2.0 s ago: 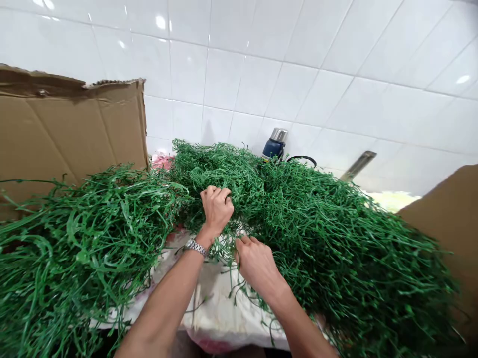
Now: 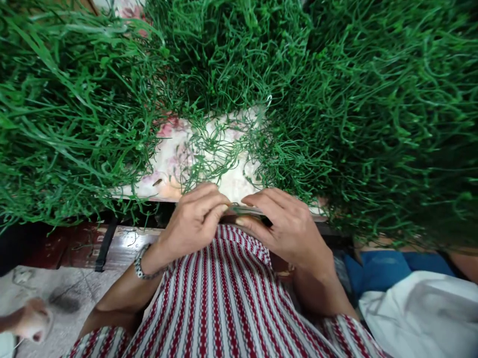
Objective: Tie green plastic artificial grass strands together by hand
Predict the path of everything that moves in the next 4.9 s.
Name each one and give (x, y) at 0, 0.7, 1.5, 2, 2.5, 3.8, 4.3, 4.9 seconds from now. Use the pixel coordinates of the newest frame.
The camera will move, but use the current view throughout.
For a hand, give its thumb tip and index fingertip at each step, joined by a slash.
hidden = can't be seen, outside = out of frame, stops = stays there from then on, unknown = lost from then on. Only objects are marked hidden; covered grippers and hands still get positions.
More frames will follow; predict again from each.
small green plastic grass sprig: (239, 209) (244, 209) (235, 213) (239, 212) hidden (241, 211) (240, 214) (237, 225)
left hand: (226, 203)/(233, 208) (221, 199)/(226, 204) (229, 211)/(235, 216) (226, 211)/(234, 215) (218, 223)/(221, 234) unknown
right hand: (241, 218)/(243, 206) (261, 217)/(254, 204) (239, 225)/(238, 204) (240, 216)/(234, 209) (248, 227)/(245, 232) (252, 218)/(252, 202) (237, 222)/(235, 211) (236, 231)/(246, 236)

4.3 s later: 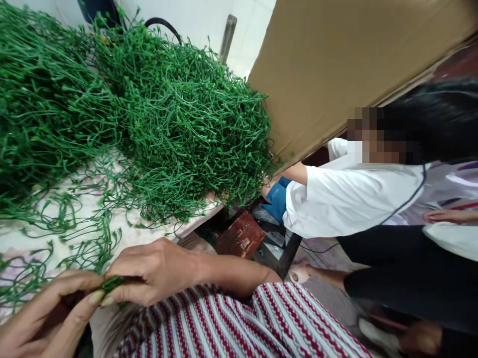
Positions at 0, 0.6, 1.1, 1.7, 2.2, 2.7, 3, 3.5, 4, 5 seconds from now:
small green plastic grass sprig: (112, 284) (112, 301) (95, 291) (91, 275) (99, 281) (84, 276) (95, 270) (79, 287) outside outside
right hand: (101, 304)/(109, 284) (116, 309)/(134, 298) (90, 313)/(110, 306) (81, 287)/(84, 273) (105, 276)/(112, 282) (81, 268)/(85, 264) (81, 286)/(95, 282) (58, 310)/(91, 294) (158, 220)/(153, 229) (89, 236)/(76, 240)

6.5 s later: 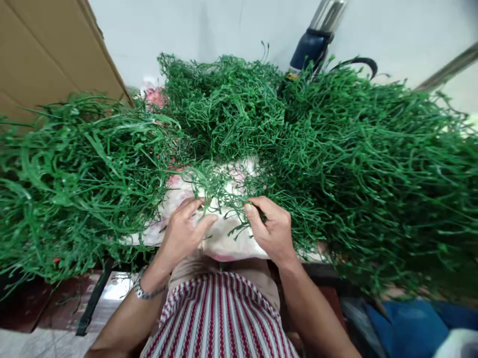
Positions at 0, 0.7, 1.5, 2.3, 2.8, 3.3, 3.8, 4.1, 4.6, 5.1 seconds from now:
branched green plastic grass sprig: (209, 191) (195, 214) (185, 237) (160, 267) (186, 289) (223, 251) (243, 263) (239, 262) (226, 266) (217, 276)
left hand: (210, 215)/(210, 209) (198, 212)/(190, 220) (166, 232)/(165, 237) (139, 236)/(138, 245) (171, 238)/(169, 247) (189, 234)/(192, 238) (227, 257)/(242, 240) (220, 248)/(224, 237) (199, 228)/(210, 228) (229, 259)/(222, 255)
right hand: (249, 206)/(244, 206) (221, 240)/(214, 236) (246, 193)/(248, 201) (238, 218)/(229, 206) (218, 281)/(216, 285) (273, 248)/(271, 253) (248, 248)/(249, 254) (248, 247)/(247, 253) (243, 246)/(234, 244) (231, 258)/(224, 259)

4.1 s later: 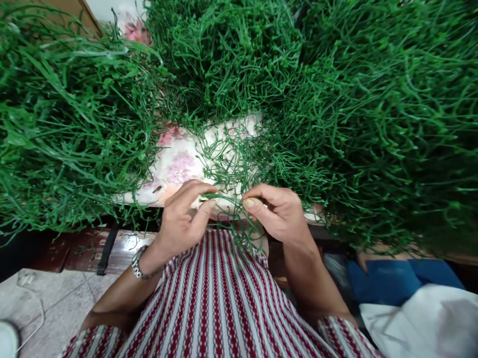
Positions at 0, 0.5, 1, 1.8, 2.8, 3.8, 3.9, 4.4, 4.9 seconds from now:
branched green plastic grass sprig: (233, 214) (219, 217) (209, 225) (205, 205) (213, 208) (209, 220) (211, 216) (218, 235) (208, 217)
left hand: (213, 201)/(218, 190) (192, 182)/(205, 183) (223, 211)/(216, 208) (210, 208)/(214, 210) (215, 214)/(215, 214) (215, 216)/(213, 218) (213, 217)/(210, 223) (214, 236)/(206, 248) (218, 220)/(212, 220)
right hand: (243, 199)/(243, 206) (237, 197)/(228, 197) (224, 208)/(217, 210) (221, 205)/(218, 195) (220, 213)/(218, 205) (220, 216)/(216, 213) (223, 215)/(218, 215) (218, 244)/(226, 252) (211, 221)/(218, 225)

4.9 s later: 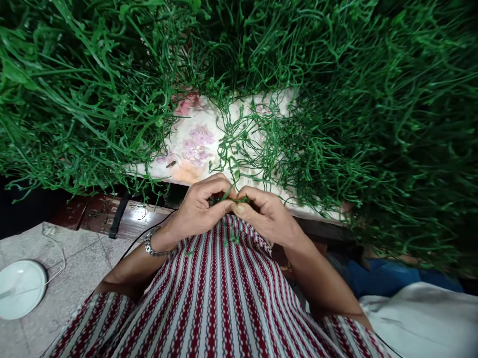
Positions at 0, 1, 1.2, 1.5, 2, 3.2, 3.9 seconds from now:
branched green plastic grass sprig: (230, 201) (229, 199) (226, 207) (227, 205) (223, 212) (220, 193) (220, 199)
left hand: (241, 206)/(233, 206) (236, 206)/(237, 207) (235, 206)/(228, 211) (238, 210)/(227, 218) (234, 209)/(224, 219) (236, 188)/(233, 199) (232, 181)/(225, 193)
right hand: (234, 206)/(239, 212) (233, 212)/(235, 208) (232, 214)/(234, 211) (232, 212)/(231, 214) (231, 220)/(237, 229) (227, 204)/(237, 211) (224, 208)/(226, 214)

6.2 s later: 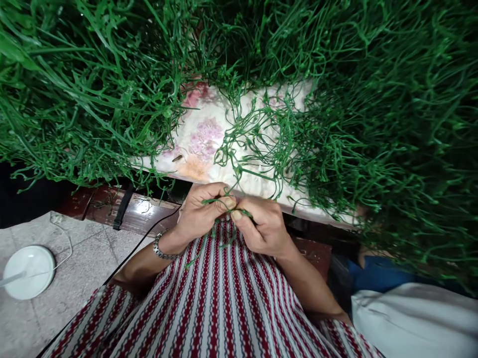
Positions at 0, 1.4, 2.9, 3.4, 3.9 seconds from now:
branched green plastic grass sprig: (229, 201) (226, 198) (222, 192) (222, 203) (220, 191)
left hand: (237, 199)/(229, 210) (234, 189)/(232, 200) (232, 175)/(228, 190) (218, 169)/(220, 177) (224, 195)/(225, 198)
right hand: (236, 211)/(244, 226) (225, 212)/(229, 220) (225, 196)/(236, 197) (231, 203)/(229, 206) (224, 202)/(233, 204)

